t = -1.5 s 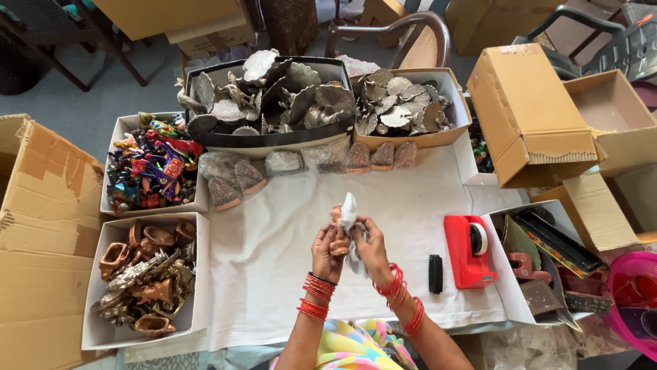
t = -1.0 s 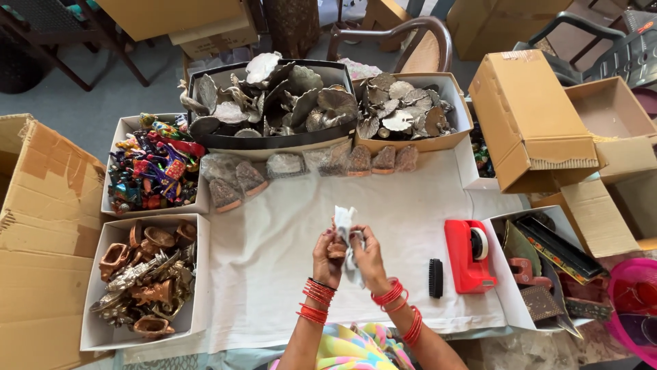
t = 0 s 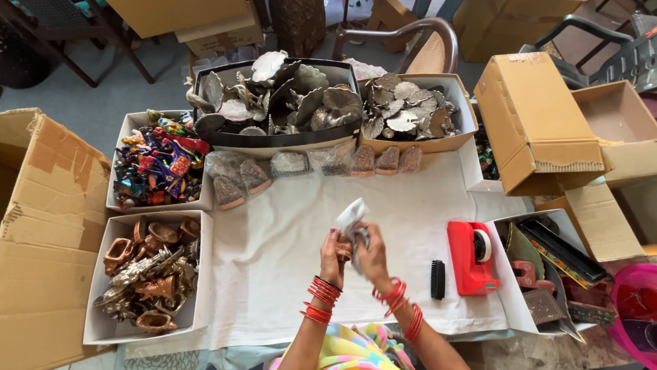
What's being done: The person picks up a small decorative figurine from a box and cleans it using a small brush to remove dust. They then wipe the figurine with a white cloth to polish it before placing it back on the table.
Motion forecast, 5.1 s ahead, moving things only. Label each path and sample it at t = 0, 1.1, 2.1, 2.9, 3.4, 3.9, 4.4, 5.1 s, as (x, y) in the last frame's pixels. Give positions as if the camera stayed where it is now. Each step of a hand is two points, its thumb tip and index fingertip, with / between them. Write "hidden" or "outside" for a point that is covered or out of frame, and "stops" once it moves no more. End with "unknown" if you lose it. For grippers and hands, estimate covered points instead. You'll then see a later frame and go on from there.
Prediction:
small copper-colored figurine: (343, 248) (350, 246) (329, 232) (358, 235) (344, 251) (338, 240) (344, 239) (345, 244)
white cloth: (354, 224) (354, 207) (345, 246) (368, 209) (352, 222) (340, 242) (335, 242) (345, 245)
left hand: (336, 229)/(347, 232) (345, 237)/(351, 238) (326, 233)/(327, 230) (354, 232)/(358, 223) (335, 235)/(343, 228) (314, 229)/(342, 222) (307, 237)/(339, 223) (306, 237)/(343, 236)
right hand: (356, 237)/(356, 230) (360, 218)/(360, 211) (350, 255)/(349, 242) (371, 217)/(366, 208) (354, 247)/(351, 228) (342, 270)/(338, 247) (338, 270)/(333, 249) (345, 278)/(339, 257)

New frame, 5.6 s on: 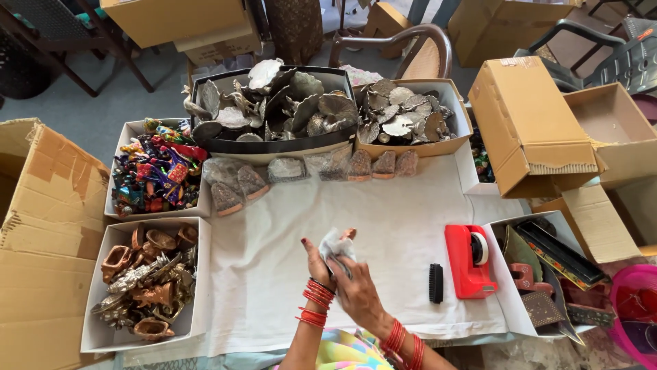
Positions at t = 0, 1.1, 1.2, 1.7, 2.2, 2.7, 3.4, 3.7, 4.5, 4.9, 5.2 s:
small copper-colored figurine: (342, 245) (347, 255) (337, 258) (348, 252) (337, 257) (339, 241) (342, 241) (344, 241) (334, 237) (341, 244) (337, 240)
white cloth: (336, 250) (360, 214) (352, 228) (360, 214) (341, 222) (326, 240) (338, 235) (329, 238) (334, 241) (349, 226) (348, 241)
left hand: (301, 239)/(346, 233) (335, 241)/(348, 242) (326, 236)/(338, 235) (340, 237)/(350, 240) (324, 238)/(333, 243) (300, 240)/(339, 228) (314, 236)/(355, 233) (310, 236)/(343, 228) (325, 240)/(329, 235) (335, 239)/(337, 237) (330, 242)/(330, 240)
right hand: (339, 282)/(330, 261) (362, 232)/(362, 213) (347, 256)/(349, 233) (369, 222)/(365, 207) (346, 238)/(340, 221) (329, 262)/(323, 247) (337, 256)/(334, 245) (331, 261)/(327, 246) (335, 268)/(337, 241) (357, 231)/(352, 223) (342, 263)/(349, 241)

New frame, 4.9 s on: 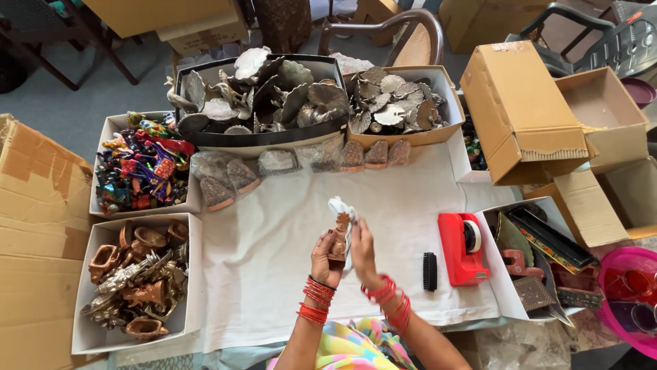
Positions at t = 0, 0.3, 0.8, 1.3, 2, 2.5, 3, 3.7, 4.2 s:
small copper-colored figurine: (339, 238) (334, 234) (338, 236) (335, 239) (319, 246) (331, 241) (342, 236) (341, 243) (340, 249)
white cloth: (346, 220) (346, 236) (351, 240) (342, 272) (346, 238) (331, 237) (333, 240) (334, 234) (370, 244)
left hand: (332, 234)/(334, 231) (327, 236)/(327, 234) (330, 233)/(332, 231) (326, 233)/(327, 231) (310, 248)/(311, 243) (325, 248)/(337, 241) (307, 238)/(334, 229) (310, 236)/(339, 229) (309, 228)/(341, 238)
right hand: (354, 225)/(349, 216) (339, 258)/(347, 236) (350, 248)/(352, 234) (351, 245)/(344, 236) (341, 247)/(357, 233) (330, 242)/(329, 225) (342, 265)/(338, 252) (340, 252)/(336, 241) (377, 223)/(373, 219)

